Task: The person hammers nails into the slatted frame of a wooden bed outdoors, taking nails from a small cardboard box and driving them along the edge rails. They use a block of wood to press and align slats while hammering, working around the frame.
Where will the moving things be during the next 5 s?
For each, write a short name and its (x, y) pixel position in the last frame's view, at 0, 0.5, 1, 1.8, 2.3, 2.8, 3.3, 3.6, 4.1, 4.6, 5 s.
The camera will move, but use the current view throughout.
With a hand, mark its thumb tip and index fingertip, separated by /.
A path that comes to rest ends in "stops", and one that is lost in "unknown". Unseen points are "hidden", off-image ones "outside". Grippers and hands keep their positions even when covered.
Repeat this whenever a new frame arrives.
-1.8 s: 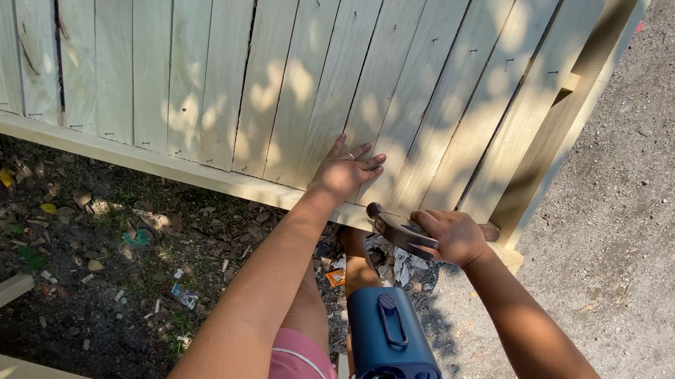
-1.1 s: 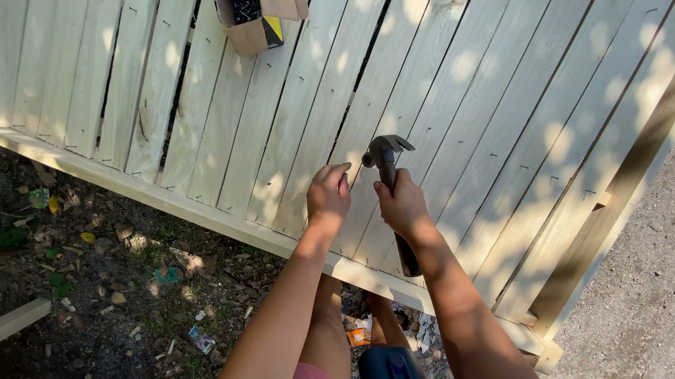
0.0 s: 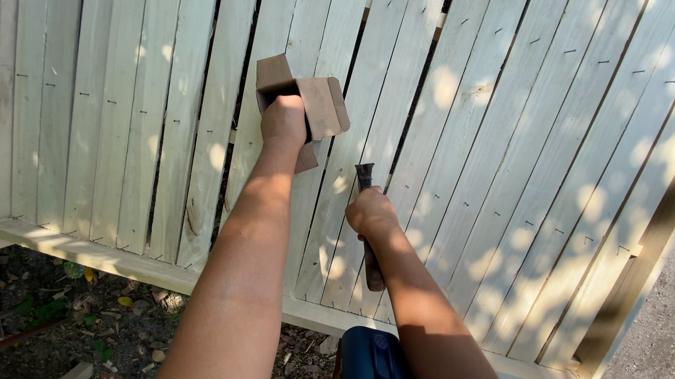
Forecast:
claw hammer with wooden handle: (369, 214) (371, 220) (465, 279) outside outside outside outside outside (544, 378) outside (571, 375)
small metal nail: hidden (307, 133) (454, 284) (497, 348) (498, 350) (497, 350) (496, 350) (493, 345) (502, 354) stops
left hand: (294, 106)/(298, 107) (299, 127)/(297, 123) (438, 275)/(443, 266) (482, 336)/(483, 333) (477, 335)/(481, 337) (475, 337)/(479, 339) (472, 332)/(478, 336) (470, 330)/(477, 333) (472, 316)/(488, 307) stops
right hand: (359, 207)/(371, 203) (366, 212)/(378, 201) (450, 273)/(455, 268) outside/(543, 366) outside/(535, 372) outside/(544, 373) outside outside/(540, 378) outside/(542, 366) outside/(550, 366) (549, 373)/(554, 364)

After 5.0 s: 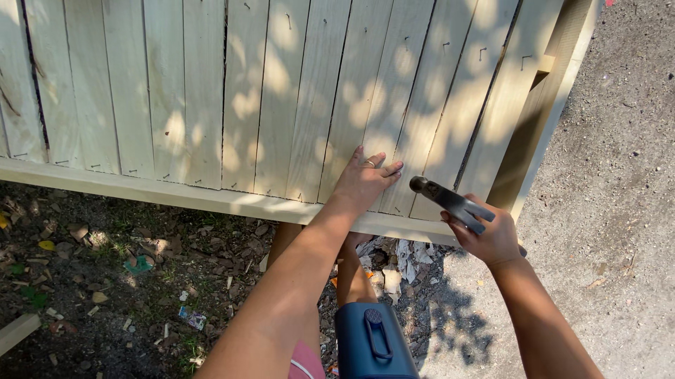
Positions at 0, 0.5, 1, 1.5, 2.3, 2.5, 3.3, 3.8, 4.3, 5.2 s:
claw hammer with wooden handle: (466, 216) (450, 236) (466, 225) (263, 83) (213, 42) (211, 39) (229, 73) (482, 231) (474, 260) (487, 266)
small metal nail: hidden hidden hidden hidden hidden hidden outside (397, 179) (423, 211) (423, 215)
left hand: (378, 182)/(398, 173) (379, 186)/(401, 176) (368, 180)/(395, 171) (200, 58)/(199, 35) outside outside outside (401, 186)/(401, 178) (417, 209)/(418, 206) (410, 212)/(416, 213)
right hand: (442, 218)/(450, 209) (451, 248)/(451, 229) (444, 220)/(457, 217) (243, 77)/(267, 76) (198, 28)/(223, 30) (195, 24)/(219, 30) (214, 65)/(234, 56) (476, 216)/(475, 220) (465, 252)/(471, 245) (481, 272)/(481, 252)

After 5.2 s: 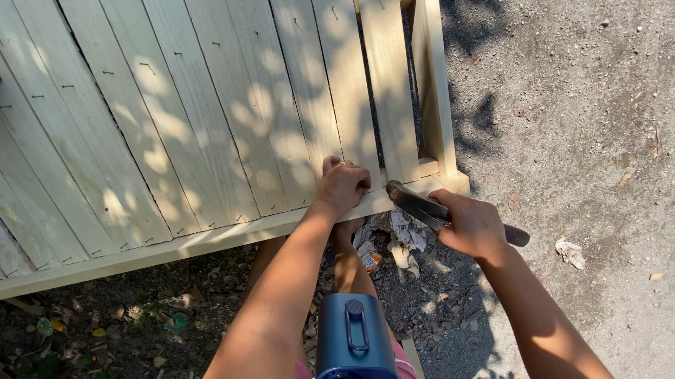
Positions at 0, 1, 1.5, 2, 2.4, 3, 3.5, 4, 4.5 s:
claw hammer with wooden handle: (443, 214) (419, 187) (438, 191) (421, 190) (425, 187) (425, 181) (406, 164) (133, 122) (104, 108)
left hand: (360, 189)/(365, 188) (359, 184)/(367, 168) (342, 160)/(356, 143) (337, 163)/(360, 147) (342, 158)/(362, 145) (347, 157)/(364, 146) (302, 147)/(315, 129) (54, 146)/(44, 128) outside
right hand: (439, 222)/(433, 202) (421, 199)/(422, 184) (427, 195)/(434, 186) (416, 200)/(418, 183) (414, 187)/(420, 178) (419, 185)/(428, 176) (391, 171)/(392, 164) (112, 128)/(139, 126) (86, 105)/(109, 104)

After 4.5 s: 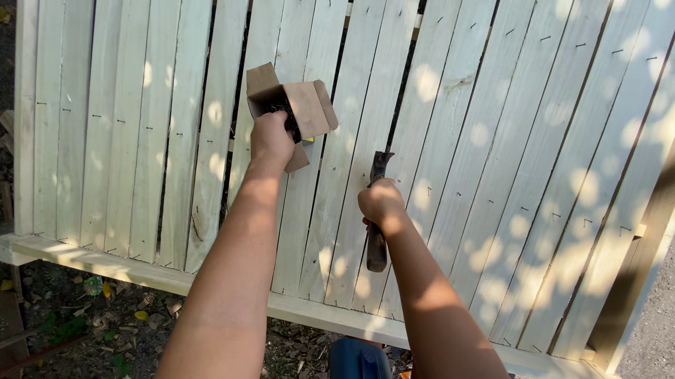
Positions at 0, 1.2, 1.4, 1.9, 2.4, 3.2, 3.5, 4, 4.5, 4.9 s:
claw hammer with wooden handle: (378, 200) (392, 222) (434, 265) (489, 286) (539, 318) outside outside outside (607, 374) (612, 375)
small metal nail: hidden hidden hidden (403, 196) (515, 313) outside (584, 371) (570, 358) (569, 350) (557, 346)
left hand: (288, 129)/(288, 120) (265, 117)/(265, 121) (268, 114)/(267, 122) (393, 192)/(394, 197) (510, 307)/(505, 309) outside/(581, 373) (561, 365)/(559, 357) (559, 355)/(557, 349) (558, 349)/(556, 344) (548, 343)/(549, 339)
right hand: (370, 194)/(378, 196) (383, 215)/(393, 212) (424, 256)/(431, 259) (475, 281)/(483, 272) (522, 309)/(537, 304) (581, 374)/(601, 369) (588, 375)/(602, 368) (595, 375)/(612, 370) (589, 370)/(603, 362) (593, 372)/(606, 365)

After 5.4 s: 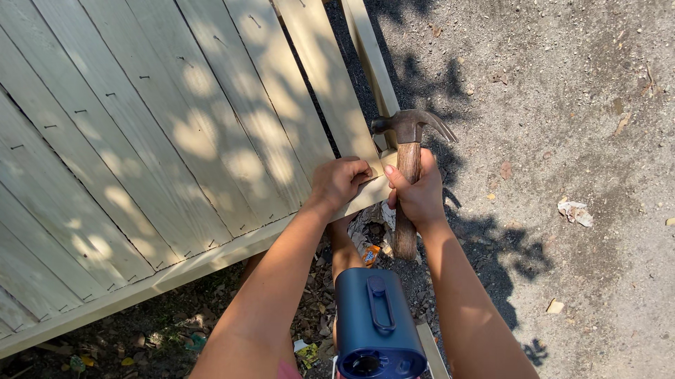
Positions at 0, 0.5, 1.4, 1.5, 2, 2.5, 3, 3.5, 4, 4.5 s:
claw hammer with wooden handle: (408, 166) (453, 178) (421, 170) (421, 171) (434, 166) (417, 161) (433, 170) (429, 164) (213, 233) (18, 311)
left hand: (367, 175)/(368, 173) (367, 175)/(367, 172) (365, 173)/(370, 171) (367, 173)/(371, 170) (342, 157)/(355, 149) (341, 160)/(357, 150) (346, 155)/(359, 152) (337, 173)/(335, 142) (153, 234)/(156, 232) outside
right hand: (387, 169)/(399, 157) (448, 187)/(445, 172) (420, 176)/(425, 166) (420, 175)/(426, 165) (430, 170)/(429, 160) (419, 162)/(422, 152) (434, 168)/(427, 156) (414, 183)/(421, 172) (195, 250)/(204, 236) outside/(15, 308)

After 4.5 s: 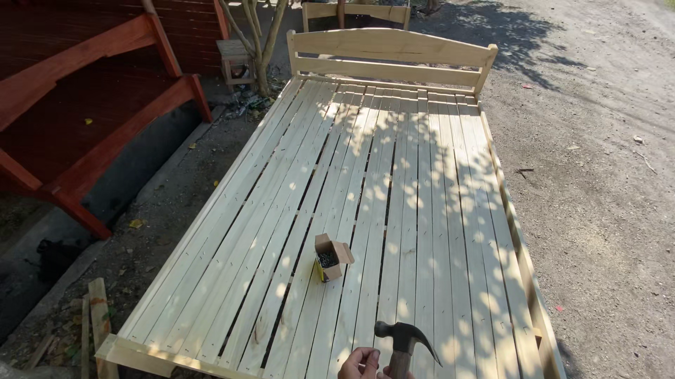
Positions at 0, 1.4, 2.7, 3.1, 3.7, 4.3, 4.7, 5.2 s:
claw hammer with wooden handle: (401, 355) (375, 313) (314, 291) (237, 308) (84, 324) (56, 285) (93, 253) (114, 232)
left hand: (375, 350)/(376, 352) (341, 307)/(346, 308) (288, 299)/(294, 297) (224, 310)/(237, 308) (4, 348)/(8, 342) outside (74, 233)/(83, 227) (89, 217)/(100, 210)
right hand: (382, 352)/(384, 353) (360, 308)/(364, 316) (302, 292)/(304, 295) (226, 307)/(227, 311) (68, 325)/(71, 327) (43, 282)/(41, 287) (86, 253)/(79, 259) (106, 231)/(101, 237)

